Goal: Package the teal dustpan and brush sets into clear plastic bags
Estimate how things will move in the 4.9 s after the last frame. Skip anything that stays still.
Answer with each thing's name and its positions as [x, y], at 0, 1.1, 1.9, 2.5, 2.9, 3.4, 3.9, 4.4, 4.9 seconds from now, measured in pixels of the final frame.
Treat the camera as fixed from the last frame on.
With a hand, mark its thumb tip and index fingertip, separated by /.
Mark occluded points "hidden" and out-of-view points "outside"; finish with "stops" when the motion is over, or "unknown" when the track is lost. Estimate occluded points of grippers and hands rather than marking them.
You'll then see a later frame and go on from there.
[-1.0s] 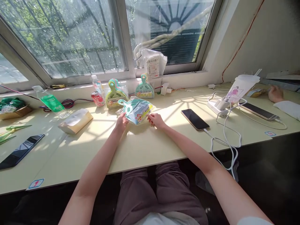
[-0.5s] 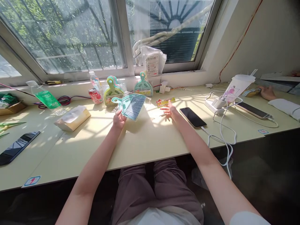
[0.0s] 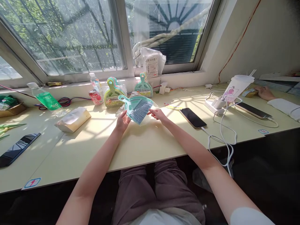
teal dustpan: [137, 107] [142, 111] [141, 118] [140, 119] [139, 120] [137, 121] [139, 121] [151, 121] [154, 121]
teal hand brush: [138, 109] [144, 112] [142, 120] [146, 125] [175, 101] [163, 119] [163, 117] [153, 123] [155, 122]
clear plastic bag: [136, 105] [104, 111] [100, 121] stops
left hand: [127, 110]/[128, 106] [92, 116]/[94, 113] [134, 111]/[136, 115] unknown
right hand: [149, 109]/[148, 114] [153, 109]/[153, 106] [154, 109]/[151, 105] [143, 116]/[146, 118] [164, 97]/[161, 106] [160, 113]/[161, 113] [159, 112]/[161, 111] [147, 120]/[148, 119] [147, 120]/[147, 120]

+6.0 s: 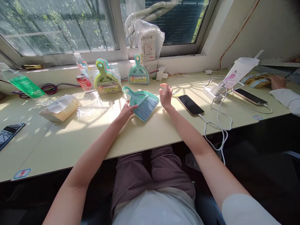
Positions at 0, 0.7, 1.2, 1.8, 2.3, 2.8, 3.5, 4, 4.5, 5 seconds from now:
teal dustpan: [142, 103] [119, 97] [128, 96] [132, 96] [134, 95] [136, 97] [137, 101] [140, 97] [140, 91] [134, 94]
teal hand brush: [142, 106] [121, 98] [129, 98] [132, 98] [135, 96] [136, 99] [137, 102] [140, 98] [140, 93] [134, 96]
colorful label card: [175, 96] [153, 101] [139, 92] [135, 98] [139, 98] [139, 99] [139, 101] [142, 99] [142, 94] [136, 97]
clear plastic bag: [93, 109] [93, 109] [93, 109] [93, 109] [93, 109] [92, 106] [109, 92] [121, 92] [128, 82] [121, 84]
left hand: [139, 106]/[135, 101] [123, 103]/[119, 96] [129, 102]/[124, 95] [134, 104]/[129, 96] [133, 101]/[131, 96] [105, 108]/[107, 106] [119, 105]/[125, 96] [126, 106]/[134, 97] [120, 95]/[111, 86] [128, 98]/[127, 92]
right hand: [159, 91]/[158, 86] [149, 103]/[150, 101] [144, 96]/[143, 84] [140, 97]/[148, 87] [139, 100]/[142, 99] [142, 101]/[144, 99] [142, 104]/[143, 101] [144, 102]/[146, 100] [143, 98]/[145, 97] [140, 99]/[142, 98]

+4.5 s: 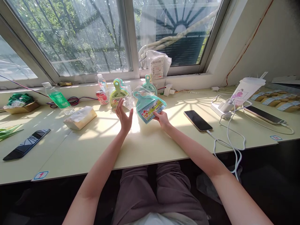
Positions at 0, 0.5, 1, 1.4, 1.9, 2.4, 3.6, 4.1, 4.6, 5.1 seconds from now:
teal dustpan: [149, 106] [144, 108] [142, 110] [143, 112] [143, 111] [147, 109] [147, 105] [146, 107] [148, 105] [147, 103]
teal hand brush: [149, 107] [144, 109] [142, 111] [143, 113] [143, 112] [147, 110] [147, 107] [146, 109] [148, 107] [147, 105]
colorful label card: [152, 110] [148, 113] [147, 114] [146, 116] [146, 114] [150, 114] [152, 118] [148, 117] [150, 117] [150, 112]
clear plastic bag: [140, 98] [134, 100] [133, 101] [132, 102] [133, 102] [140, 104] [145, 101] [145, 103] [147, 102] [146, 100]
left hand: [132, 109]/[125, 101] [139, 111]/[138, 106] [137, 112]/[135, 106] [136, 112]/[135, 106] [136, 112]/[140, 112] [142, 113]/[146, 113] [148, 117]/[146, 112] [144, 115]/[141, 110] [145, 116]/[141, 110] [149, 119]/[144, 109]
right hand: [152, 111]/[153, 111] [149, 113]/[151, 112] [149, 115]/[151, 113] [147, 116]/[149, 113] [148, 116]/[149, 114] [151, 114]/[153, 112] [158, 110]/[156, 110] [156, 113]/[154, 111] [158, 108]/[156, 111] [150, 113]/[152, 110]

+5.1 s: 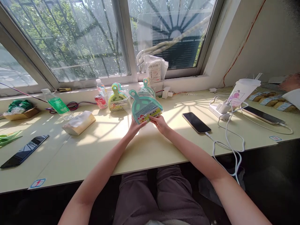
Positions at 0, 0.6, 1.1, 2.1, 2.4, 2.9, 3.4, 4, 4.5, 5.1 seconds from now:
teal dustpan: [145, 107] [143, 109] [145, 110] [145, 109] [145, 108] [145, 108] [144, 110] [144, 109] [132, 109] [141, 112]
teal hand brush: [145, 109] [144, 110] [145, 111] [145, 110] [145, 109] [145, 109] [144, 111] [144, 110] [133, 110] [141, 114]
colorful label card: [149, 116] [149, 117] [149, 117] [149, 114] [149, 113] [149, 114] [148, 115] [149, 115] [137, 112] [144, 119]
clear plastic bag: [143, 104] [142, 107] [144, 108] [144, 107] [144, 107] [145, 107] [144, 108] [144, 108] [135, 108] [141, 112]
left hand: [147, 122]/[142, 112] [144, 119]/[137, 108] [146, 121]/[143, 115] [146, 120]/[142, 113] [143, 117]/[144, 115] [144, 119]/[141, 116] [144, 120]/[144, 115] [144, 121]/[142, 114] [131, 118]/[133, 115] [139, 122]/[143, 120]
right hand: [148, 116]/[151, 113] [147, 117]/[149, 114] [149, 113]/[151, 114] [148, 117]/[150, 115] [148, 116]/[151, 114] [148, 117]/[150, 115] [148, 118]/[149, 115] [148, 118]/[150, 115] [156, 115]/[154, 105] [155, 114]/[150, 111]

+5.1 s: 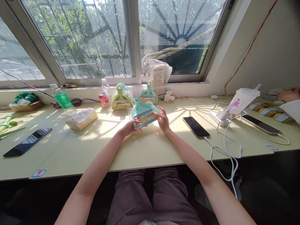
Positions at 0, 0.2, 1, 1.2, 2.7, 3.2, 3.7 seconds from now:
teal dustpan: [143, 112] [145, 114] [144, 110] [131, 108] [120, 98] stops
teal hand brush: [143, 114] [145, 115] [144, 111] [131, 108] [120, 99] stops
colorful label card: [145, 119] [147, 119] [144, 116] [132, 114] [122, 106] stops
clear plastic bag: [143, 112] [145, 113] [144, 110] [131, 107] [121, 98] stops
colorful label card: [150, 100] [150, 100] [150, 100] [150, 100] [149, 101] [149, 102] [154, 107]
left hand: [140, 122]/[144, 121] [141, 123]/[145, 121] [135, 119]/[135, 117] [123, 115]/[124, 115] unknown
right hand: [156, 115]/[152, 112] [155, 117]/[155, 110] [154, 117]/[156, 115] [143, 114]/[143, 113] [155, 100]/[158, 101] [159, 102]/[160, 102] [164, 107]/[164, 107]

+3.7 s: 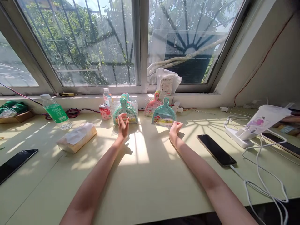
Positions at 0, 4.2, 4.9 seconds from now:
teal dustpan: [164, 114] [160, 136] [163, 143]
teal hand brush: [164, 114] [161, 140] [163, 146]
colorful label card: [164, 121] [166, 134] [200, 131]
clear plastic bag: [164, 112] [110, 143] [110, 143]
left hand: [127, 118]/[126, 115] [149, 132]/[151, 134] [149, 134]/[152, 133]
right hand: [175, 122]/[174, 122] [168, 132]/[169, 132] [178, 126]/[174, 131]

